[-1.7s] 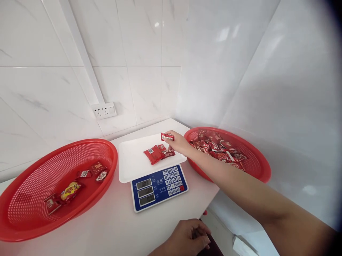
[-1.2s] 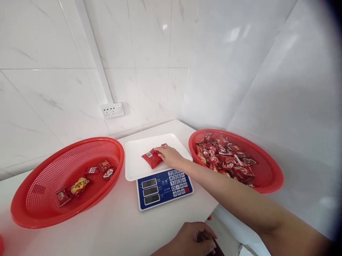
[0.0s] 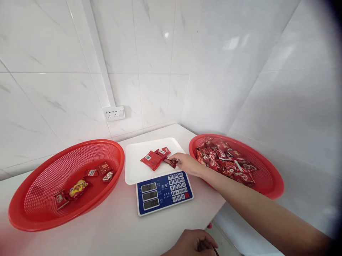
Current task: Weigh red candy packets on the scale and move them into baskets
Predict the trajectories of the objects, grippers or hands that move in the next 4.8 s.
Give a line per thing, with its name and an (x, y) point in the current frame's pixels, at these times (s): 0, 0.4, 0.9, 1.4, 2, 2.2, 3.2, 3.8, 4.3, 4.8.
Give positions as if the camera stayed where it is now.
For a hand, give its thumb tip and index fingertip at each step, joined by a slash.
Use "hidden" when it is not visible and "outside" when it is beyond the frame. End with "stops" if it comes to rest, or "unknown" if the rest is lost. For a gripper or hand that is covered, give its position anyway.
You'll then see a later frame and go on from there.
red candy packet with gold lettering: hidden hidden hidden hidden (229, 162) (229, 159) (197, 151) (164, 157) stops
left hand: outside/(221, 250) outside/(219, 249) (219, 254)/(217, 247) (220, 254)/(217, 247) (218, 255)/(217, 248) (217, 253)/(216, 247) (216, 255)/(218, 249) outside/(221, 251) outside/(224, 254) (180, 217)/(183, 210)
right hand: (179, 163)/(167, 160) (180, 160)/(167, 160) (243, 180)/(240, 176) (229, 187)/(227, 179) (229, 169)/(229, 168) (231, 159)/(231, 162) (203, 145)/(202, 150) (232, 161)/(228, 159) (236, 170)/(231, 165) (234, 176)/(228, 170)

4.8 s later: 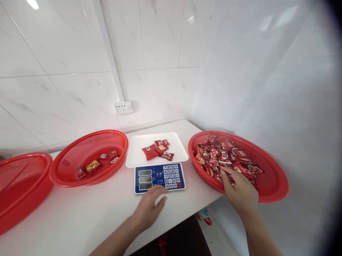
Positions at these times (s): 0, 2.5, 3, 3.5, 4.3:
large red candy packet with barcode: (150, 151) (150, 151) (150, 151) (150, 153) (113, 147)
red plastic basket: (21, 188) (66, 157) (71, 164) (77, 172) (77, 172)
left hand: (164, 198)/(169, 194) (49, 172)/(37, 182) unknown

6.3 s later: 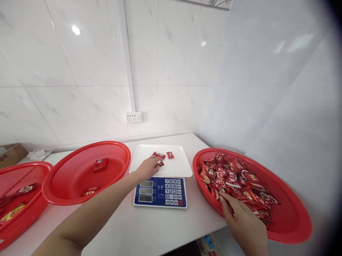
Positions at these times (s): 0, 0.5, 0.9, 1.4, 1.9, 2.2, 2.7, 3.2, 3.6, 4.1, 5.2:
narrow red candy packet with white label: (159, 155) (159, 155) (159, 155) (163, 153) (140, 161) (125, 167) (100, 176) stops
dark red candy packet: (159, 163) (156, 164) (127, 154) (115, 175) stops
small red candy packet: (170, 154) (170, 154) (170, 154) (170, 154) (172, 155) hidden hidden hidden (118, 170) stops
left hand: (157, 165)/(163, 162) (155, 168)/(158, 164) (131, 158)/(133, 151) (166, 157)/(166, 153) (173, 157)/(172, 153) (162, 153)/(160, 151) (124, 180)/(124, 167) unknown
right hand: (222, 199)/(221, 192) (223, 200)/(221, 192) (223, 200)/(221, 192) (222, 199)/(219, 193) (223, 199)/(219, 193) (223, 200)/(220, 193) (221, 202)/(219, 193) (221, 197)/(213, 184) (221, 204)/(213, 187) (231, 181)/(233, 181) (197, 154)/(199, 162)

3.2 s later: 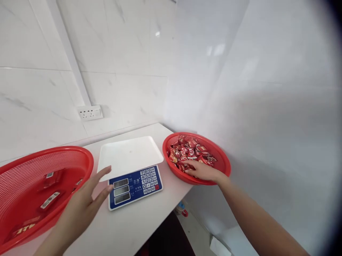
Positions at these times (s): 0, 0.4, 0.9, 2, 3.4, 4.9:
red and gold candy packet: hidden hidden hidden (161, 149) (133, 162) (133, 162)
right hand: (186, 171)/(180, 163) (187, 176)/(180, 166) (191, 157)/(192, 156) (165, 142)/(168, 149) (137, 146)/(138, 138) (142, 147)/(139, 138)

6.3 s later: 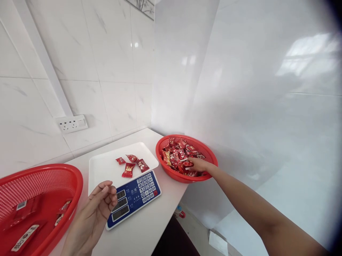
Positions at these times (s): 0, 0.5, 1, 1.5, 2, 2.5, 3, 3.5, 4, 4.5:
red candy packet with black and white logo: (188, 164) (172, 150) (114, 175) (114, 175) (114, 175) (114, 175) (114, 175) (110, 175) (112, 172) (112, 172)
left hand: (111, 187)/(111, 183) (106, 187)/(106, 183) (98, 188)/(100, 184) (94, 186)/(96, 184) (100, 185)/(102, 183) (126, 180)/(124, 168) (148, 166)/(141, 156) (138, 168)/(133, 157) (130, 253)/(123, 234) (136, 254)/(129, 231)
right hand: (189, 170)/(186, 164) (171, 151)/(170, 154) (142, 166)/(140, 155) (164, 209)/(162, 208) (162, 209)/(160, 210) (163, 212)/(160, 212) (165, 214)/(162, 214) (167, 216)/(163, 216) (170, 214)/(166, 217) (167, 216)/(164, 216)

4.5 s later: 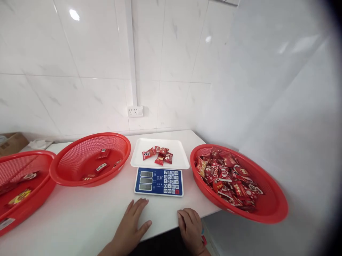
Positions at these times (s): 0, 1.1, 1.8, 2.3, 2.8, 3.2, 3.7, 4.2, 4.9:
bright orange-red candy packet: hidden hidden (221, 178) (176, 156) (172, 206) (172, 210) (168, 214) (149, 212) (168, 161)
right hand: (181, 216)/(179, 214) (217, 185)/(210, 181) (223, 182)/(220, 180) (174, 157)/(173, 157) (170, 198)/(170, 200) (168, 205)/(168, 206) (163, 204)/(165, 212) (149, 208)/(148, 208) (169, 165)/(170, 158)

